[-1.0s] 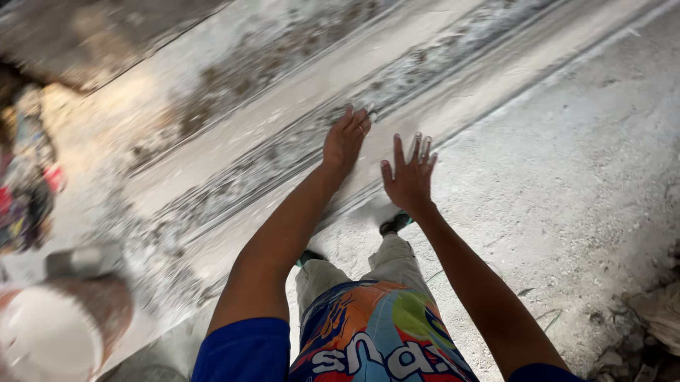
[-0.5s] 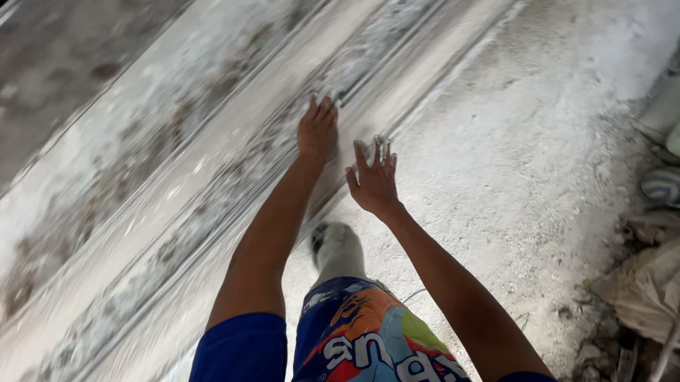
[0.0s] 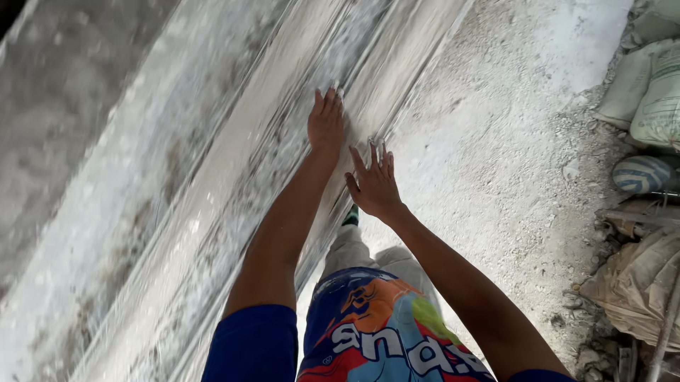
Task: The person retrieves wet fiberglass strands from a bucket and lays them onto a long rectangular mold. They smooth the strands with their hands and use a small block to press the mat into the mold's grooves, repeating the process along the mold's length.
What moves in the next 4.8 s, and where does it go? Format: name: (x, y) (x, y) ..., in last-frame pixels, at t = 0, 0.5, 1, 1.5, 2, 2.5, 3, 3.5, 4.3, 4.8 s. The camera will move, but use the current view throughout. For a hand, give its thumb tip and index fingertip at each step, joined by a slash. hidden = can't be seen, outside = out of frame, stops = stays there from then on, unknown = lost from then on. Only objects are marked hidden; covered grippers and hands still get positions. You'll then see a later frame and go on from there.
wet fiberglass strand mat: (345, 149) (345, 149) (345, 149) (437, 5) outside (421, 7) (428, 2) outside (425, 7) (421, 17)
left hand: (335, 125)/(343, 95) outside outside outside outside outside outside outside outside outside
right hand: (342, 173)/(350, 141) (456, 27)/outside outside outside outside outside outside outside outside outside

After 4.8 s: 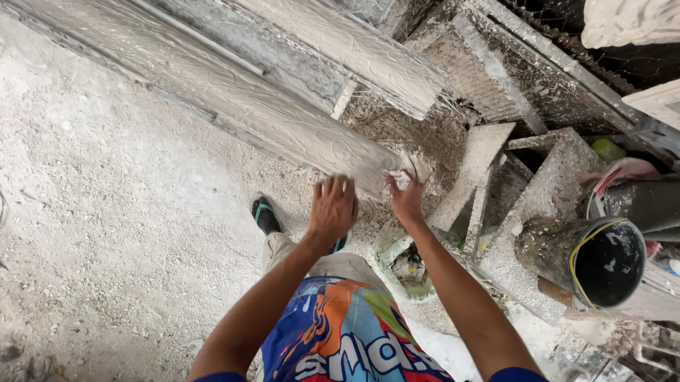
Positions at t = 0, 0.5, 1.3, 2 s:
wet fiberglass strand mat: (228, 98) (238, 81) stops
left hand: (356, 199)/(350, 178) (328, 192)/(312, 167) (242, 143)/(232, 120) (116, 50)/(126, 58)
right hand: (386, 176)/(393, 169) (335, 182)/(338, 144) (236, 123)/(223, 86) (124, 57)/(118, 13)

